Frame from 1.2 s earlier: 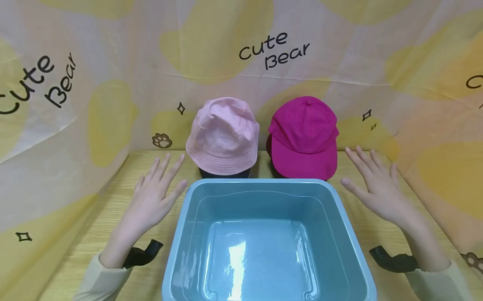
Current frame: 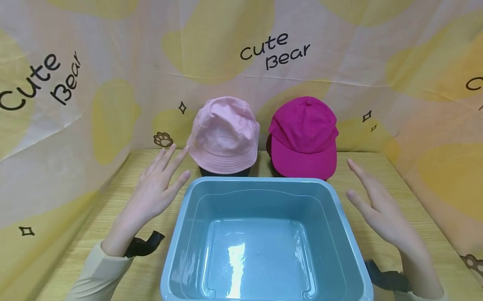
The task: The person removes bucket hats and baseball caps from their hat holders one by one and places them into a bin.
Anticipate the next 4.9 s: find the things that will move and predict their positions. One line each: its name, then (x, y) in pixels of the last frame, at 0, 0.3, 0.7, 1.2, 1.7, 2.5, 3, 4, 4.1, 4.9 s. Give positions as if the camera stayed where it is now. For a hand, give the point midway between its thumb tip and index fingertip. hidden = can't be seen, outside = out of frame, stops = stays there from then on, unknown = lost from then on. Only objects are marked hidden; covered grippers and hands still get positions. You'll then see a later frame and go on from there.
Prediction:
right hand: (346, 177) (347, 179) (342, 186) (335, 190) (336, 191) (336, 194) (335, 195) stops

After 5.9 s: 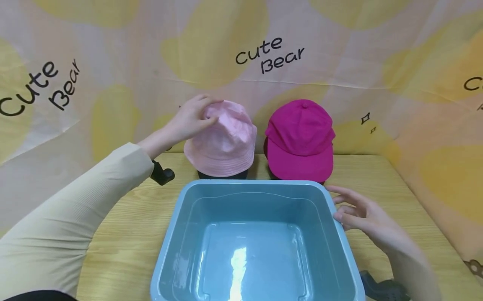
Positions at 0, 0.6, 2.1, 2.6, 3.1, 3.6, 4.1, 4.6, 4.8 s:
left hand: (217, 109) (219, 116) (214, 113) (211, 106) (208, 100) (207, 94) (204, 91) (207, 89) (210, 92)

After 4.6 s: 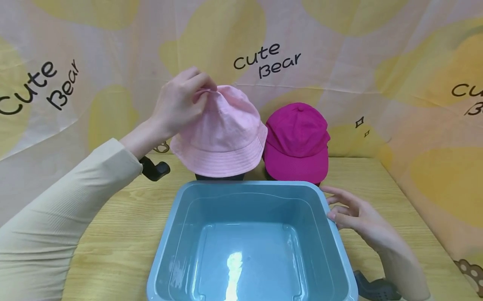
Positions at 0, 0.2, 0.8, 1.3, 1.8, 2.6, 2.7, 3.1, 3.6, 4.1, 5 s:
light pink bucket hat: (220, 131) (223, 136) (232, 148) (243, 163) (248, 179) (254, 202) (254, 206) (255, 213) (260, 223) (265, 232) (267, 242)
left hand: (207, 91) (210, 93) (220, 102) (234, 114) (244, 131) (254, 155) (254, 156) (253, 168) (259, 184) (257, 203) (251, 235)

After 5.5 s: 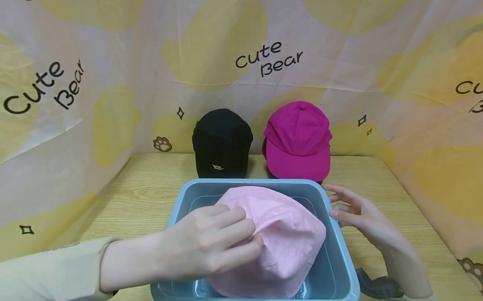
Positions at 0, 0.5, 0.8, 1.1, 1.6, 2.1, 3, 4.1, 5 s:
light pink bucket hat: (266, 242) (267, 246) (265, 246) (261, 247) (259, 249) (252, 251) stops
left hand: (251, 241) (252, 227) (252, 228) (250, 219) (246, 214) (249, 214) (260, 222) (255, 224) (245, 225)

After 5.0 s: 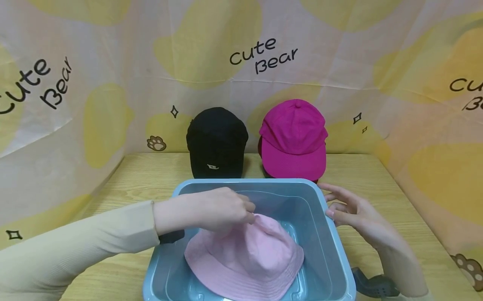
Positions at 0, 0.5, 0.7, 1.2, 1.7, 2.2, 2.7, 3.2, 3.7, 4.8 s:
left hand: (240, 225) (241, 219) (243, 216) (242, 204) (237, 184) (231, 168) (220, 154) (214, 145) (210, 137) (206, 131)

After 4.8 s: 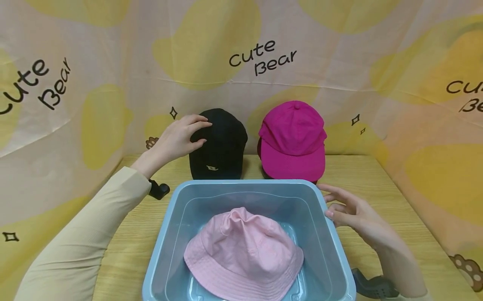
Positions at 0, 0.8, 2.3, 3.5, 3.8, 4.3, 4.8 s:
left hand: (205, 133) (206, 133) (209, 126) (208, 103) (205, 101) stops

